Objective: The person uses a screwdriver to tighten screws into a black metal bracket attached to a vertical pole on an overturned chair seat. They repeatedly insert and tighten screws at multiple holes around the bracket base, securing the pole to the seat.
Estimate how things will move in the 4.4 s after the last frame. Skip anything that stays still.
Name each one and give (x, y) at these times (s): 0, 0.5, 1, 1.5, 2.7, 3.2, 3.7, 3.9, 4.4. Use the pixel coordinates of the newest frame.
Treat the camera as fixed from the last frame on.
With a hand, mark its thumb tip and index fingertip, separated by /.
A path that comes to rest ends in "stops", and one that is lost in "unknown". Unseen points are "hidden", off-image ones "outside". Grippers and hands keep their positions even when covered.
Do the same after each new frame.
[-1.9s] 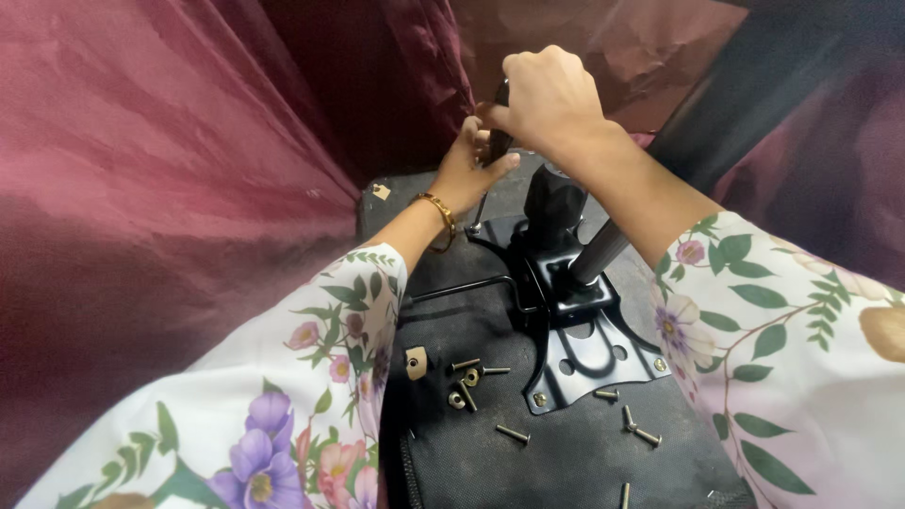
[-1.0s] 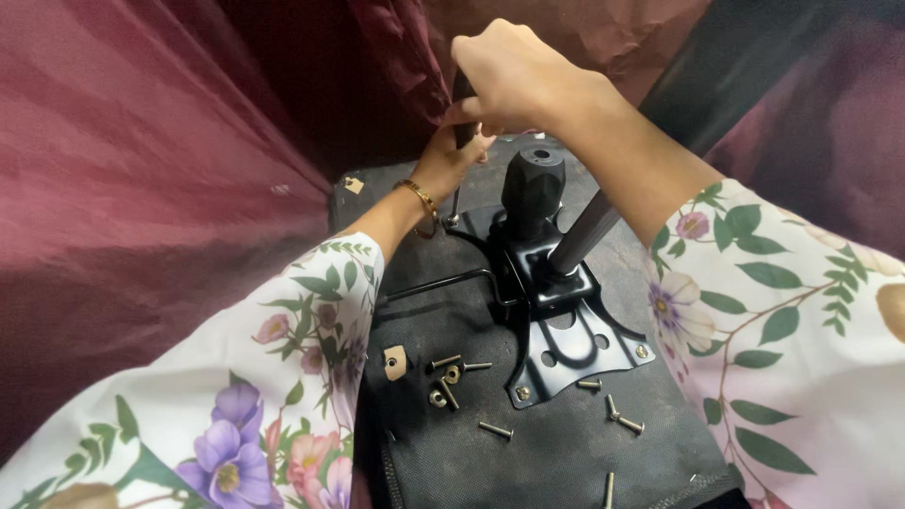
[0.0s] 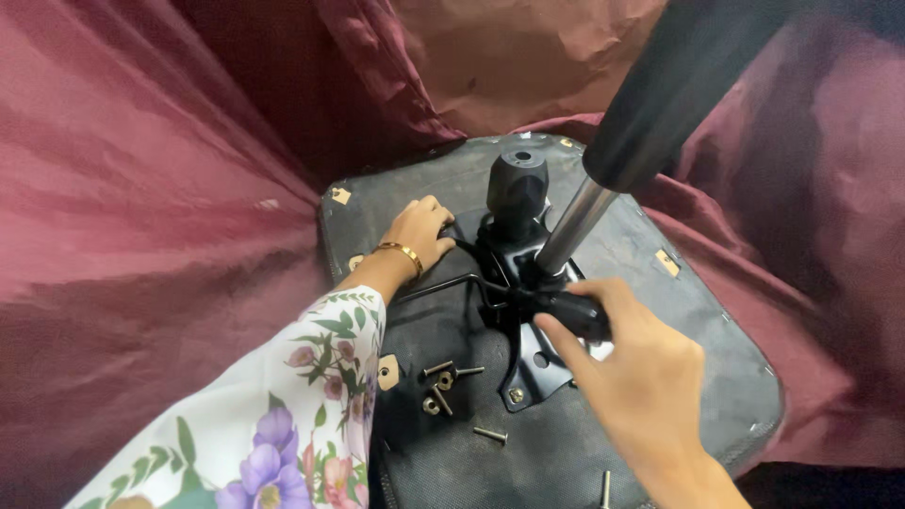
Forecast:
black-handled screwdriver: (554, 304) (585, 359) (583, 356) (593, 350) (634, 355) (668, 351) (707, 305) (715, 288) (697, 284)
overturned chair seat with bracket and pole: (540, 280) (540, 280) (540, 280) (540, 280) (570, 273) (564, 269) (542, 274) (536, 275) (568, 272)
left hand: (452, 244)/(449, 222) (458, 256)/(443, 236) (480, 315)/(470, 253) (502, 380)/(485, 323) (482, 364)/(478, 353) (582, 289)/(537, 239) (608, 194)/(548, 170) (589, 179)/(537, 178) (614, 180)/(576, 150)
right hand: (542, 318)/(578, 290) (605, 393)/(635, 351) (605, 399)/(613, 357) (613, 395)/(624, 357) (648, 402)/(660, 364) (688, 399)/(684, 363) (729, 350)/(717, 324) (734, 326)/(719, 306) (717, 317)/(703, 299)

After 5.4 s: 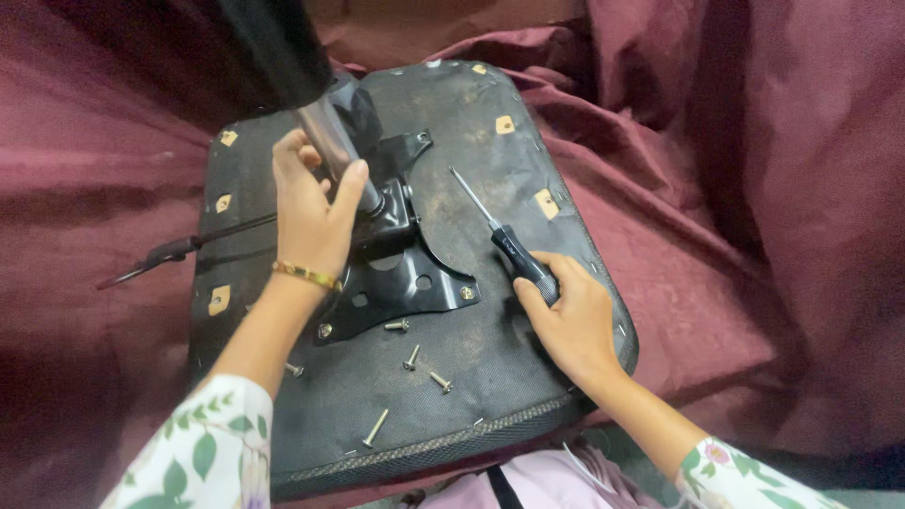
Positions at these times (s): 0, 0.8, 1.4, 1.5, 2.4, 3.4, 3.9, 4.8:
black-handled screwdriver: (508, 242) (510, 235) (499, 206) (502, 199) stops
left hand: (359, 166)/(313, 132) (429, 313)/(408, 278) (438, 260)/(428, 256) (463, 198)/(458, 195) (427, 139)/(420, 154) (431, 141)/(428, 146) (437, 147)/(438, 143) (440, 141)/(439, 138)
right hand: (520, 283)/(529, 257) (525, 271)/(533, 245) (518, 238)/(529, 217) (519, 231)/(532, 212) stops

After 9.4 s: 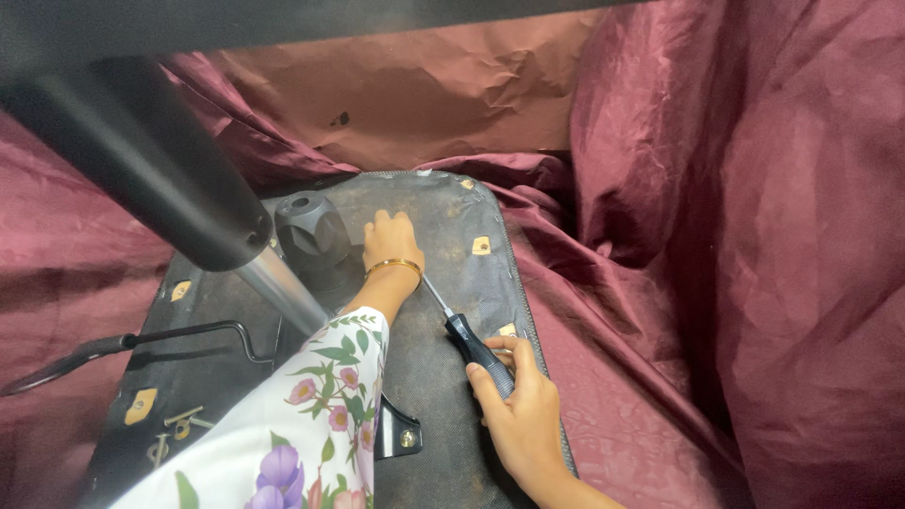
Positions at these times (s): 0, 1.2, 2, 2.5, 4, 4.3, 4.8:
black-handled screwdriver: (458, 328) (462, 328) (482, 322) (447, 324) (440, 225) (436, 210) (421, 201)
left hand: (406, 246)/(402, 229) (408, 258)/(405, 219) (437, 316)/(385, 265) (434, 316)/(383, 267) (419, 317)/(390, 263) stops
right hand: (473, 369)/(490, 346) (475, 369)/(494, 338) (495, 357)/(518, 341) (462, 355)/(469, 326) (449, 233)/(461, 209) (455, 209)/(463, 190) (426, 203)/(435, 179)

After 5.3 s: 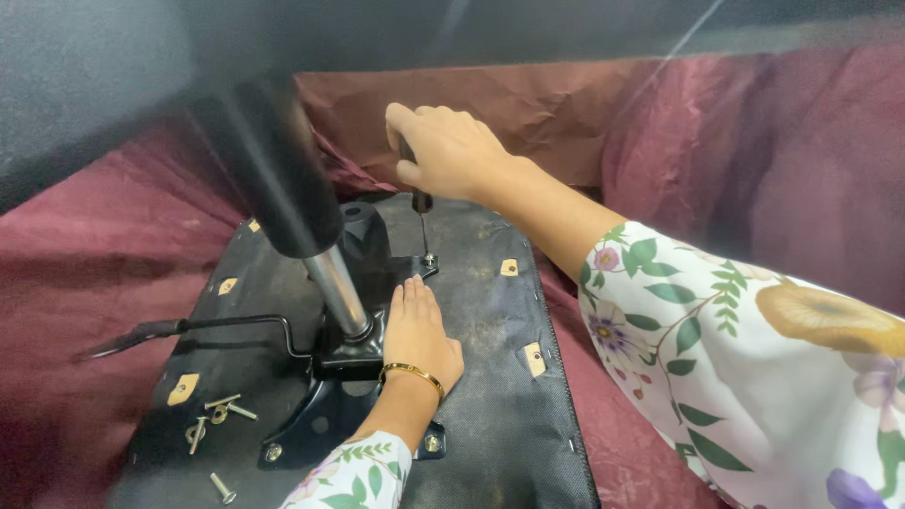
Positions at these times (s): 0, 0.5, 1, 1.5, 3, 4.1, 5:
black-handled screwdriver: (421, 195) (425, 204) (428, 201) (446, 192) (444, 178) (444, 184) (449, 176)
left hand: (445, 335)/(422, 284) (445, 335)/(421, 285) (446, 336)/(422, 287) (449, 335)/(426, 286) (454, 189)/(436, 166) (456, 178)/(432, 149) (460, 174)/(436, 157)
right hand: (411, 168)/(408, 142) (404, 172)/(410, 144) (411, 183)/(421, 144) (430, 169)/(452, 130) (450, 153)/(420, 114) (439, 158)/(432, 132) (443, 164)/(462, 140)

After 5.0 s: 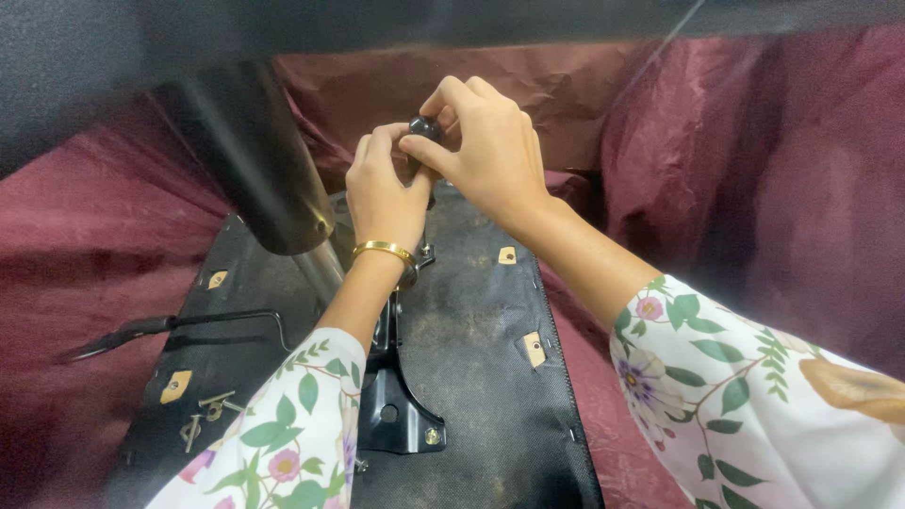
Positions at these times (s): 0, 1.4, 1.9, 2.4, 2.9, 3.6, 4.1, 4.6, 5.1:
right hand: (416, 144)/(438, 119) (402, 146)/(414, 114) (408, 139)/(414, 106) (413, 134)/(422, 102) (423, 138)/(425, 111) (424, 159)/(409, 112) (420, 157)/(407, 108) stops

